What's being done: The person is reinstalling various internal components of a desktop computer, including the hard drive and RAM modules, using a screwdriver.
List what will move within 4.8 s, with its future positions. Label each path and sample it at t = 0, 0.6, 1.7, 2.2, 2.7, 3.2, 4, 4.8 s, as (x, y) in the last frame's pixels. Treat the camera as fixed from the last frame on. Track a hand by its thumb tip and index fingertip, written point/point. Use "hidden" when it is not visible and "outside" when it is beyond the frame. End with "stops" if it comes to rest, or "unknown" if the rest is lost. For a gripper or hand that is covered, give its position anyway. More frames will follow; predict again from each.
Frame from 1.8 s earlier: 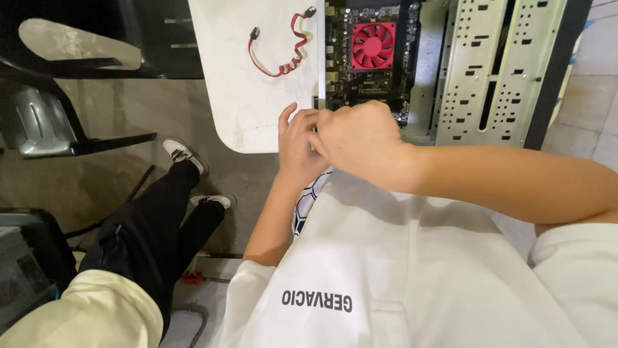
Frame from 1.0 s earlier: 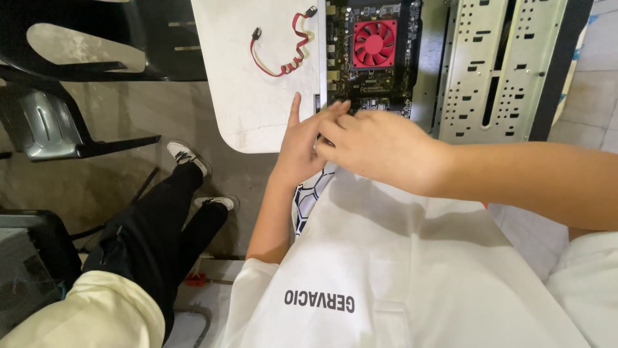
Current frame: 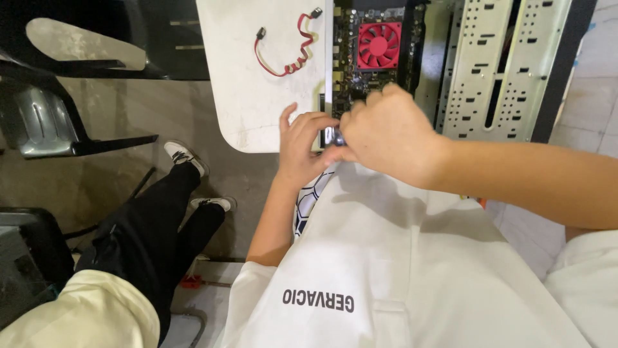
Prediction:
screwdriver with clear and black handle: (338, 137) hidden (397, 109) (492, 71) (480, 85) (466, 101) (425, 129) (491, 148)
left hand: (353, 155)/(336, 123) (353, 145)/(340, 119) (349, 130)/(344, 93) (358, 129)/(348, 97) (364, 113)/(361, 100) (331, 123)/(330, 119) (325, 105)/(337, 99) (423, 116)/(431, 93)
right hand: (341, 156)/(360, 128) (336, 154)/(351, 124) (399, 128)/(390, 95) (603, 14)/(593, 6) unknown

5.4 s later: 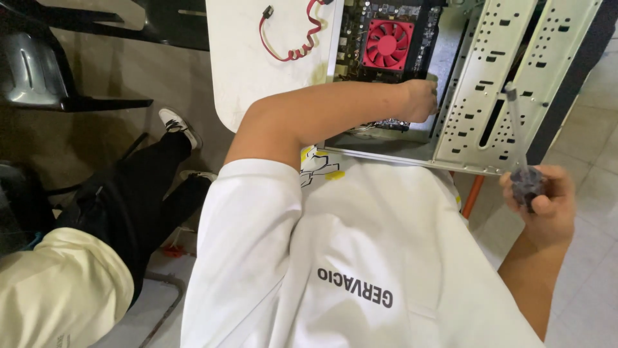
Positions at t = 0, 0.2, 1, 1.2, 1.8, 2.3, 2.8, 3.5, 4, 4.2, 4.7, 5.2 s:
screwdriver with clear and black handle: (521, 155) (522, 157) (507, 160) (496, 167) (413, 127) (407, 130) (407, 133) hidden hidden hidden hidden hidden
left hand: (413, 114)/(422, 113) (405, 118)/(418, 122) (410, 123)/(423, 117) (411, 105)/(427, 91) (291, 105)/(297, 87) (314, 114)/(319, 96) (316, 115)/(320, 97) (319, 110)/(320, 92) (331, 123)/(328, 118) (327, 125)/(320, 132) (328, 121)/(329, 114) (343, 134)/(354, 126)
right hand: (536, 204)/(534, 173) (537, 205)/(536, 176) (530, 204)/(528, 176) (532, 207)/(525, 178) (437, 139)/(425, 119) (418, 138)/(409, 116) (414, 142)/(409, 121) (367, 136)/(364, 138) (342, 123)/(329, 99) (339, 136)/(318, 115) (333, 132)/(342, 117) (362, 146)/(347, 136)

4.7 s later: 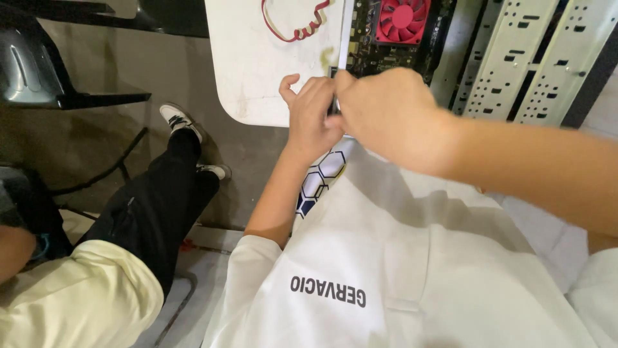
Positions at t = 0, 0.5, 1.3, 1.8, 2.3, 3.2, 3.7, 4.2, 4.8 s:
left hand: (340, 103)/(341, 95) (357, 116)/(370, 106) (345, 115)/(346, 100) (342, 119)/(339, 104) (345, 120)/(344, 94) (336, 125)/(335, 125) (332, 106)/(347, 82) (352, 111)/(353, 71) (347, 106)/(350, 81)
right hand: (348, 114)/(357, 97) (379, 128)/(362, 118) (339, 134)/(351, 101) (359, 119)/(360, 126) (337, 123)/(348, 122) (337, 145)/(342, 103) (365, 117)/(359, 124) (370, 115)/(356, 123) (321, 121)/(356, 103)

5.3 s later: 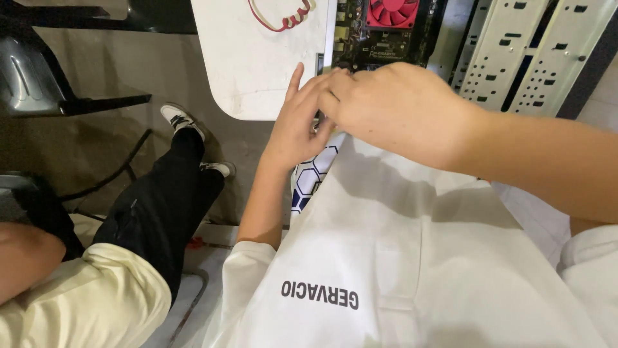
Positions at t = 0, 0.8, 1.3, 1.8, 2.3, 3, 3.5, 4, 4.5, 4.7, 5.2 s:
screwdriver with clear and black handle: hidden hidden hidden hidden (329, 108) (371, 87) (489, 67) (594, 50) (564, 61) (561, 60) (596, 51)
left hand: (334, 113)/(345, 78) (338, 114)/(347, 99) (324, 120)/(348, 89) (335, 113)/(349, 82) (327, 111)/(343, 86) (325, 96)/(332, 72) (332, 84)/(336, 60) (412, 85)/(433, 85) (416, 88)/(435, 88) (413, 87)/(432, 86) outside
right hand: (369, 103)/(347, 99) (318, 111)/(356, 122) (336, 124)/(345, 104) (368, 113)/(347, 118) (366, 115)/(340, 123) (358, 109)/(385, 75) unknown

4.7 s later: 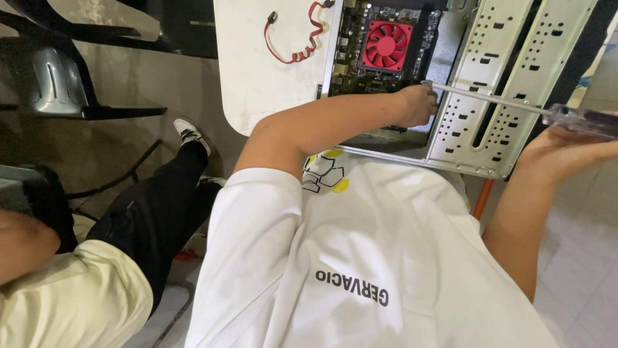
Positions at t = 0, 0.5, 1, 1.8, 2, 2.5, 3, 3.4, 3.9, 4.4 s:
screwdriver with clear and black handle: (534, 109) (562, 104) (340, 92) (284, 68) (282, 73) (275, 50) stops
left hand: (403, 121)/(420, 121) (257, 23)/(265, 13) (278, 85)/(302, 36) (272, 79)/(263, 73) (274, 72)/(263, 72) outside outside outside outside outside
right hand: outside outside (303, 146)/(304, 118) outside outside (404, 33)/(399, 25) (439, 53)/(429, 51) outside outside outside

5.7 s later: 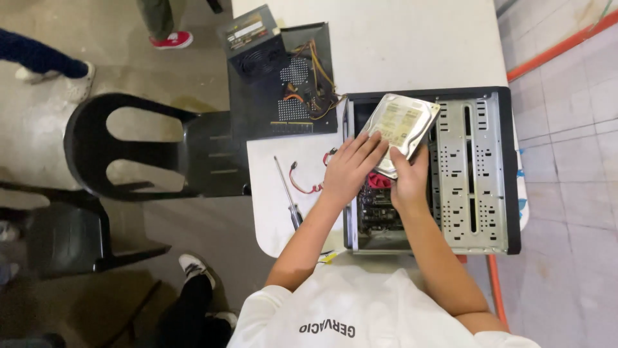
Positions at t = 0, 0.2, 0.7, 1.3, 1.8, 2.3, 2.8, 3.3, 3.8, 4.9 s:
hard drive with silver top and blue circuit board: (398, 131) (380, 146) (308, 172) (375, 170) (422, 207) (412, 207) (414, 202) (416, 198) (432, 198) (418, 198)
left hand: (372, 156)/(389, 142) (356, 172)/(368, 158) (300, 193)/(292, 189) (351, 191)/(340, 168) (386, 215)/(396, 196) (381, 220)/(385, 204) (402, 197)/(402, 173) (382, 179)/(384, 175) (390, 182)/(394, 185) (407, 213)/(409, 198)
right hand: (387, 149)/(410, 131) (373, 161)/(385, 149) (348, 147)/(345, 117) (400, 153)/(396, 141) (446, 202)/(450, 201) (443, 208)/(442, 204) (445, 184)/(448, 170) (440, 181)/(435, 187) (433, 201)/(442, 204) (453, 176)/(428, 170)

